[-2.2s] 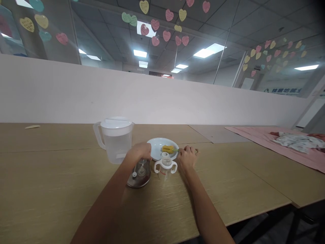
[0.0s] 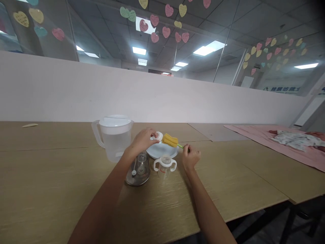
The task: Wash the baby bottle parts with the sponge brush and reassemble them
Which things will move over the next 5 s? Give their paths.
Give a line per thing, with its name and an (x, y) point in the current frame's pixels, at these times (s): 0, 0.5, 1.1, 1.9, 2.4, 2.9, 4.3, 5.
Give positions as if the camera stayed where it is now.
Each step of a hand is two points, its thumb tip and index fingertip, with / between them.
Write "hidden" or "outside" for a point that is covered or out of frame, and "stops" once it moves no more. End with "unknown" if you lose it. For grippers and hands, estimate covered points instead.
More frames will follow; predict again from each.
yellow sponge brush with green handle: (177, 144) (177, 144) (176, 144) (177, 144) (177, 144) (176, 144) (193, 133) (171, 137)
clear baby bottle with white handles: (165, 167) (165, 167) (165, 167) (165, 167) (165, 167) (165, 167) (166, 139) (149, 134)
white collar ring with nipple: (158, 137) (165, 138) (147, 143) (140, 168) (141, 171) (142, 170) (144, 168) (144, 168)
left hand: (159, 141)/(156, 140) (167, 143)/(164, 142) (147, 150)/(150, 143) (149, 166)/(147, 162) (146, 174)/(144, 167) (150, 171)/(147, 161) (173, 146)/(172, 128) (154, 136)/(155, 125)
right hand: (188, 146)/(185, 151) (188, 146)/(184, 151) (187, 146)/(184, 151) (188, 146)/(185, 151) (188, 146)/(184, 151) (188, 146)/(185, 150) (193, 145)/(189, 145) (185, 146)/(179, 140)

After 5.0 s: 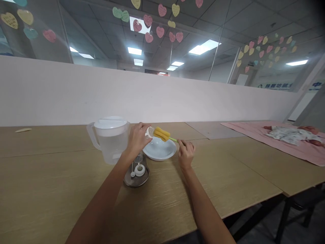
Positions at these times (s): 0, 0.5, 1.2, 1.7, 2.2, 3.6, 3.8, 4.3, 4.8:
yellow sponge brush with green handle: (168, 137) (174, 144) (192, 138) (181, 145) (179, 148) (177, 150) stops
clear baby bottle with white handles: (146, 135) (158, 145) (156, 140) (174, 162) (171, 168) (167, 169) stops
bottle straw with white disc and weight: (133, 170) (133, 170) (133, 170) (133, 170) (133, 170) (133, 170) (132, 170) (134, 149) (152, 135)
left hand: (150, 137)/(152, 126) (160, 145)/(165, 139) (161, 143)/(159, 133) (182, 165)/(179, 147) (175, 173)/(176, 155) (138, 166)/(135, 162) (135, 165)/(134, 162) (132, 146)/(135, 146) (156, 135)/(157, 136)
right hand: (182, 146)/(176, 140) (177, 146)/(171, 143) (193, 151)/(192, 146) (185, 154)/(185, 150) (180, 154)/(179, 153) (185, 157)/(183, 156) (185, 157)/(185, 154) (185, 155)/(188, 152) (190, 150)/(190, 147)

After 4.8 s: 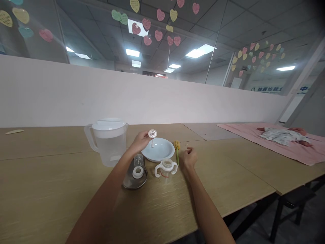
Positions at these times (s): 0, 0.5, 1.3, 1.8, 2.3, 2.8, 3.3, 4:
bottle straw with white disc and weight: (152, 136) (159, 139) (154, 147) (151, 147) (152, 146) (151, 143) (144, 136) (146, 133)
thin wire straw brush: hidden (185, 141) (164, 137) (157, 139) (159, 139) (158, 139) (151, 133) (152, 130)
left hand: (155, 136)/(155, 138) (161, 144)/(163, 144) (158, 149)/(160, 149) (157, 150)/(160, 149) (157, 149)/(160, 149) (157, 148)/(160, 149) (154, 147)/(157, 148) (155, 143)/(157, 146)
right hand: (188, 151)/(188, 149) (187, 144)/(184, 142) (184, 123)/(177, 123) (163, 121)/(159, 123) (166, 121)/(162, 122) (163, 121)/(160, 123) (155, 124)/(153, 129) (154, 122)/(155, 131)

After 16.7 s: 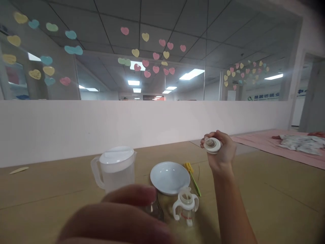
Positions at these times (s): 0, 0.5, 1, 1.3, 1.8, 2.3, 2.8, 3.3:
white collar ring with nipple: (212, 144) (208, 143) (203, 153) (195, 171) (200, 179) (195, 183) (188, 187) (187, 194)
bottle straw with white disc and weight: (187, 203) (187, 203) (187, 203) (190, 203) (191, 208) (189, 213) (187, 216) hidden
right hand: (217, 131)/(212, 137) (209, 137)/(200, 130) (196, 141)/(192, 141) (188, 170)/(187, 164) (202, 174)/(204, 172) (191, 186)/(197, 177) (188, 194)/(190, 183) (183, 197)/(187, 185)

